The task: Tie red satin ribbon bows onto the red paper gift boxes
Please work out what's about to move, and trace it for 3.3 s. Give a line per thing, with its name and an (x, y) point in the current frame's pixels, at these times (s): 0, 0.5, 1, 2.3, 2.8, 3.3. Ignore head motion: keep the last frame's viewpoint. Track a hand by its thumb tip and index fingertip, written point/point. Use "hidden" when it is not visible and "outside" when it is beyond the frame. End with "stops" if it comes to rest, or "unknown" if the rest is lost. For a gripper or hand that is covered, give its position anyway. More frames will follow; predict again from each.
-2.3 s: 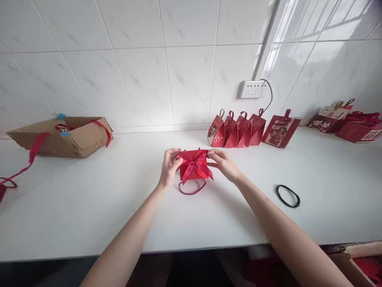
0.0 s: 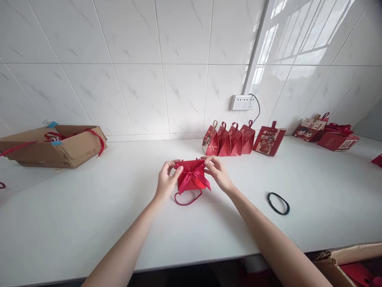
red gift box with satin bow: (191, 175) (193, 176) (192, 175) (240, 214) outside outside
left hand: (181, 167)/(177, 169) (181, 166)/(178, 170) (189, 175)/(178, 161) (178, 181)/(184, 172) (183, 184)/(189, 180) (183, 184)/(189, 181)
right hand: (205, 162)/(206, 167) (208, 163)/(209, 169) (203, 176)/(201, 160) (252, 246)/(265, 198) outside/(307, 262) outside/(304, 274)

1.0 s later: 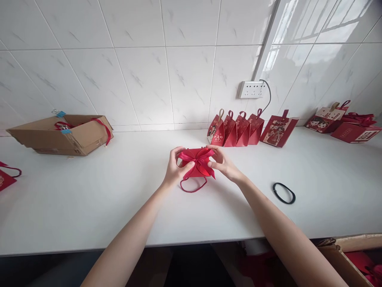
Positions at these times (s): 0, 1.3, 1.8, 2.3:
red gift box with satin bow: (196, 163) (245, 199) (280, 266) (271, 279)
left hand: (194, 162)/(183, 148) (183, 168)/(188, 160) (187, 172)/(194, 168) (187, 171)/(193, 169)
right hand: (208, 163)/(206, 148) (256, 227)/(272, 185) outside/(309, 245) outside/(305, 255)

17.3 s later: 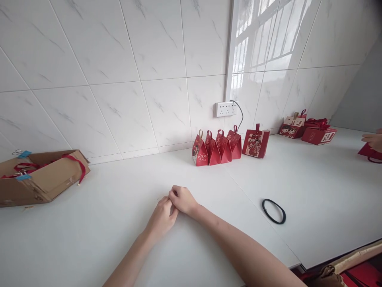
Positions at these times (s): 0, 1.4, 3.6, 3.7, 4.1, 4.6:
cardboard box with blue binder clips: (39, 177) (39, 177) hidden (33, 185) (22, 191) (83, 153)
bunch of red satin ribbons: (27, 169) (27, 169) (27, 169) (27, 169) (27, 169) (72, 143)

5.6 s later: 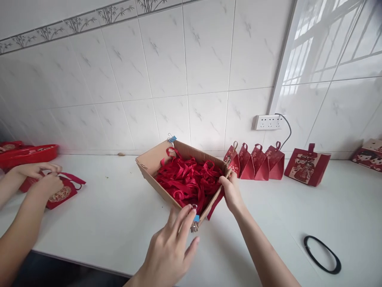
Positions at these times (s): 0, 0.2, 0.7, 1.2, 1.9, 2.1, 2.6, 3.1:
cardboard box with blue binder clips: (184, 182) (180, 184) (179, 187) (178, 197) (175, 200) (175, 197) (187, 194) (183, 192)
bunch of red satin ribbons: (187, 179) (185, 184) (186, 185) (175, 167) (166, 174) (165, 175) (175, 171) (179, 185)
left hand: (191, 237)/(198, 212) (175, 220)/(182, 195) (175, 177)/(184, 172) (170, 150)/(169, 146) unknown
right hand: (219, 178)/(223, 173) (219, 180)/(223, 173) (218, 183)/(221, 174) (216, 180)/(220, 174) (214, 180)/(219, 176) (219, 177)/(220, 177) (214, 177)/(220, 175) (215, 177)/(219, 181)

